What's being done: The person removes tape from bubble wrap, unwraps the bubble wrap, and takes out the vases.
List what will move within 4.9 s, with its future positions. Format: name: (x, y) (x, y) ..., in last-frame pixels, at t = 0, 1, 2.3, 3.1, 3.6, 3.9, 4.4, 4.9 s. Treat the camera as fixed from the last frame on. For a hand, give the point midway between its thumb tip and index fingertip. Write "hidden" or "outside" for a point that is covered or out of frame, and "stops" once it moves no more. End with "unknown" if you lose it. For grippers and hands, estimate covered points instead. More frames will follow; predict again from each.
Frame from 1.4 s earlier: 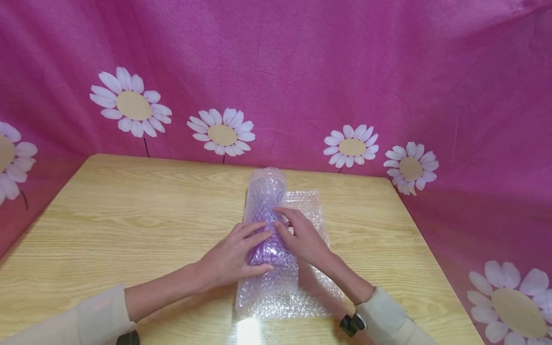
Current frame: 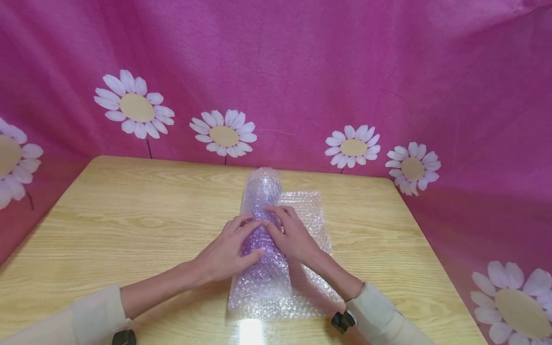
purple ribbed glass vase: (264, 229) (260, 229) (254, 230) (246, 231) stops
clear bubble wrap sheet: (275, 251) (272, 250) (268, 250) stops
left hand: (267, 233) (257, 232) (238, 233) (226, 230) (231, 230) stops
right hand: (268, 213) (260, 212) (244, 212) (231, 215) (239, 215) (250, 212) (264, 217) (272, 231)

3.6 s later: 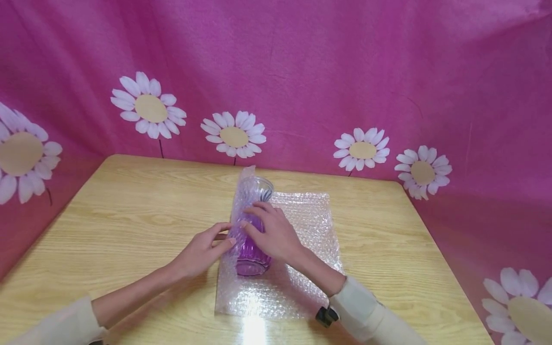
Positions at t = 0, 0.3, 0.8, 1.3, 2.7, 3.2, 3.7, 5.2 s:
clear bubble wrap sheet: (273, 250) (272, 250) (272, 250) (271, 250) (271, 250) (270, 250) (269, 250) (261, 248)
left hand: (240, 229) (241, 229) (242, 229) (240, 230) (239, 220) (246, 217) (240, 215) (219, 221)
right hand: (248, 214) (259, 212) (273, 218) (280, 232) (295, 248) unknown

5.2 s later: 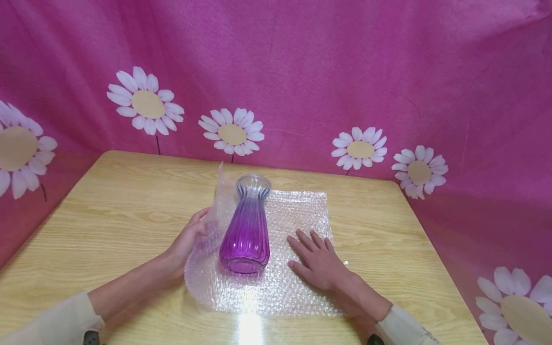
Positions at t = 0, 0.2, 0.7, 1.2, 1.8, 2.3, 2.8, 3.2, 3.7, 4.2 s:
left hand: (216, 219) (214, 218) (207, 220) (205, 220) (203, 217) (202, 214) (203, 213) (209, 210) (226, 202) (242, 201)

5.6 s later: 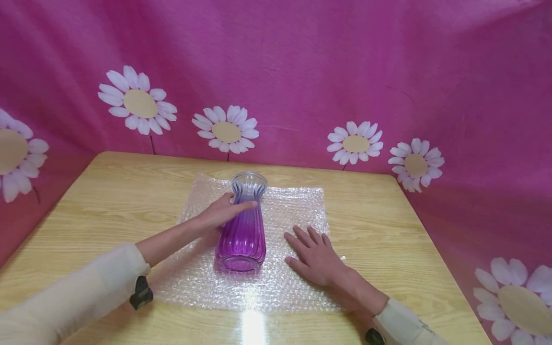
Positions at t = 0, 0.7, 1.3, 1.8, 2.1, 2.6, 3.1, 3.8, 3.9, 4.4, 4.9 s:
purple ribbed glass vase: (244, 225) (244, 225) (241, 225) (239, 225) (237, 225) (234, 228) (229, 235) (225, 238) (224, 238) (218, 234) (202, 216)
left hand: (252, 198) (256, 210) (254, 211) (252, 210) (248, 206) (246, 211) (238, 217) (234, 218) (233, 218) (227, 216) (210, 199)

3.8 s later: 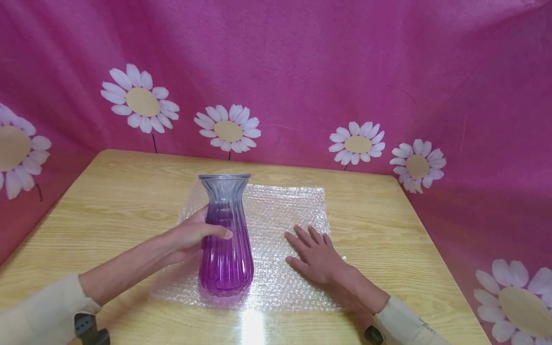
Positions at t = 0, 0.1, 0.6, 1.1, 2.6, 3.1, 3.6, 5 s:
purple ribbed glass vase: (226, 237) (225, 237) (219, 232) (203, 214) (173, 182) (166, 172) (164, 166) (163, 156)
left hand: (235, 217) (234, 217) (228, 215) (212, 198) (183, 171) (177, 163) (173, 159) (169, 151)

